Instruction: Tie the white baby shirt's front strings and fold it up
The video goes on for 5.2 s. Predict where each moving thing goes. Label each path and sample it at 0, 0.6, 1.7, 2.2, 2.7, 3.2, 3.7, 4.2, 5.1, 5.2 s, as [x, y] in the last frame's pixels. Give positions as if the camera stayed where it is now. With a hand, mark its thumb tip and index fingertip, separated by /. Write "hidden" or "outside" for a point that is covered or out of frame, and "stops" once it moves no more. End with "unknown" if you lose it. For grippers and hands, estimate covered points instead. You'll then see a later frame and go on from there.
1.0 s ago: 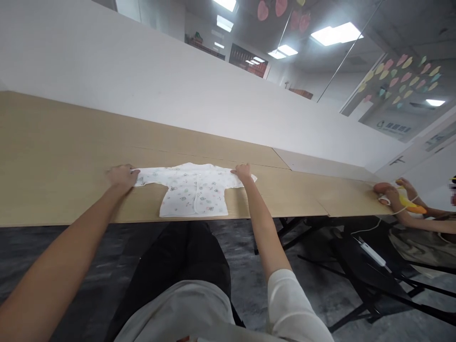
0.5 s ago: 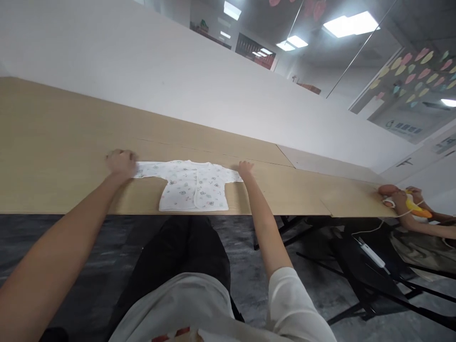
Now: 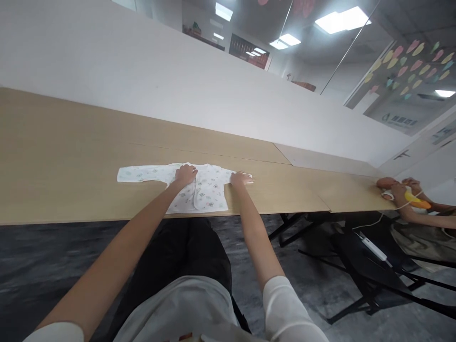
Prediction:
left hand: [196, 171]/[196, 171] [195, 173]/[196, 171] [197, 171]/[198, 172] [196, 173]/[195, 176] [195, 181]/[195, 181] [196, 181]/[196, 177] [196, 181]/[196, 180] [196, 180]/[197, 181] [200, 183]/[195, 188] [200, 186]/[195, 190]
right hand: [234, 172]/[240, 172] [200, 171]/[196, 169] [203, 172]/[201, 166] [203, 172]/[199, 170] [201, 181]/[197, 180] [200, 182]/[199, 181] [201, 181]/[199, 182] [202, 181]/[199, 181] [205, 178]/[203, 173] [205, 179]/[202, 174]

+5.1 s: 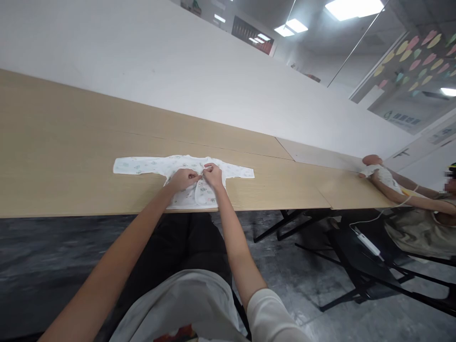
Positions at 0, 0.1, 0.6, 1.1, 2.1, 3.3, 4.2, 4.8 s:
left hand: [201, 176]/[195, 182] [201, 180]/[195, 184] [197, 184]/[197, 186] [195, 185]/[196, 187] [197, 182]/[199, 184] [193, 176]/[196, 177] [197, 164]/[198, 165] [196, 165]/[199, 165]
right hand: [206, 172]/[203, 167] [205, 172]/[203, 167] [201, 183]/[199, 184] [202, 186]/[200, 187] [198, 182]/[199, 178] [199, 164]/[200, 163] [205, 165]/[201, 162] [204, 166]/[199, 162]

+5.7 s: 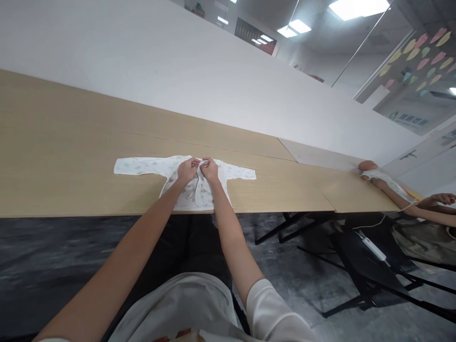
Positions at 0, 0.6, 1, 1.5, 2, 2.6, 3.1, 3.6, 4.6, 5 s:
left hand: [197, 165]/[200, 163] [196, 166]/[198, 162] [193, 167]/[197, 166] [188, 174]/[196, 174] [200, 175]/[200, 176] [199, 173]/[200, 174] [198, 173]/[198, 172] [198, 173]/[198, 172] stops
right hand: [203, 167]/[201, 160] [205, 167]/[203, 161] [205, 167]/[200, 166] [194, 173]/[197, 174] [205, 175]/[202, 170] [202, 173]/[200, 168] [201, 174]/[199, 170] [202, 175]/[199, 169] [202, 174]/[205, 168] [202, 175]/[203, 169]

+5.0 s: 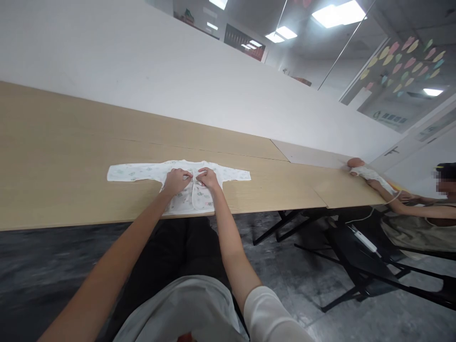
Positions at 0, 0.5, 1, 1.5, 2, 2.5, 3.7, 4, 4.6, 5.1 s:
left hand: [190, 177]/[191, 177] [190, 179]/[190, 180] [191, 188]/[193, 191] [195, 189]/[196, 189] [195, 187]/[195, 188] [195, 186]/[195, 187] [191, 186]/[195, 183] [192, 186]/[195, 184] [189, 188]/[193, 181] [191, 188]/[197, 181]
right hand: [197, 178]/[198, 173] [196, 179]/[195, 176] [194, 185]/[193, 183] [198, 188]/[196, 183] [198, 187]/[196, 181] [197, 190]/[193, 184] [197, 189]/[197, 184] [195, 189]/[197, 187] [191, 202]/[192, 199] [194, 210]/[190, 205]

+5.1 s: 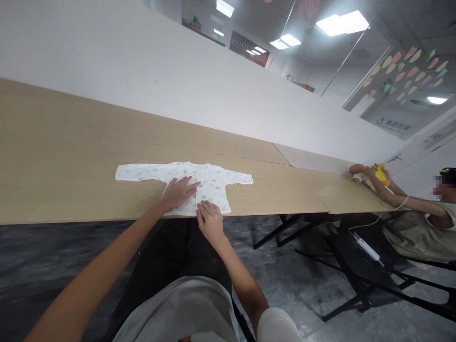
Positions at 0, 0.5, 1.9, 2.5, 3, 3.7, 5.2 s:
white patterned baby shirt: [196, 188] [196, 188] [192, 158] [192, 188] stops
left hand: [194, 189]/[199, 182] [197, 189]/[197, 177] [143, 152]/[142, 155] [116, 192]/[128, 184] [120, 187]/[125, 182] [121, 187]/[125, 183] [124, 185]/[118, 182]
right hand: [197, 211]/[193, 206] [217, 170]/[215, 170] [244, 160]/[239, 163] [253, 192]/[250, 191] [258, 192]/[256, 189] [264, 186]/[259, 192] [192, 191]/[193, 191]

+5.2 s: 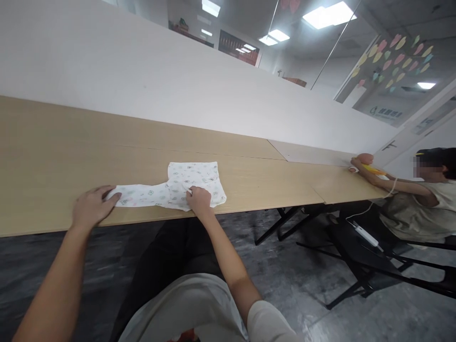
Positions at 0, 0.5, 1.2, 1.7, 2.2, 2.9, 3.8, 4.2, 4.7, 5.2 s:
left hand: [119, 191]/[113, 188] [119, 191]/[114, 189] [119, 191]/[114, 189] [127, 192]/[114, 186] [122, 189]/[112, 185] [135, 173]/[121, 166] [186, 199]/[191, 193] [169, 200]/[176, 197] [171, 204]/[179, 202] [157, 195]/[167, 191]
right hand: [189, 192]/[189, 192] [199, 184]/[198, 190] [189, 192]/[189, 192] [181, 195]/[187, 194] [211, 189]/[212, 182] [212, 187]/[213, 181] [214, 191]/[206, 189] [211, 185]/[204, 183] [208, 189]/[205, 185] [226, 190]/[218, 189]

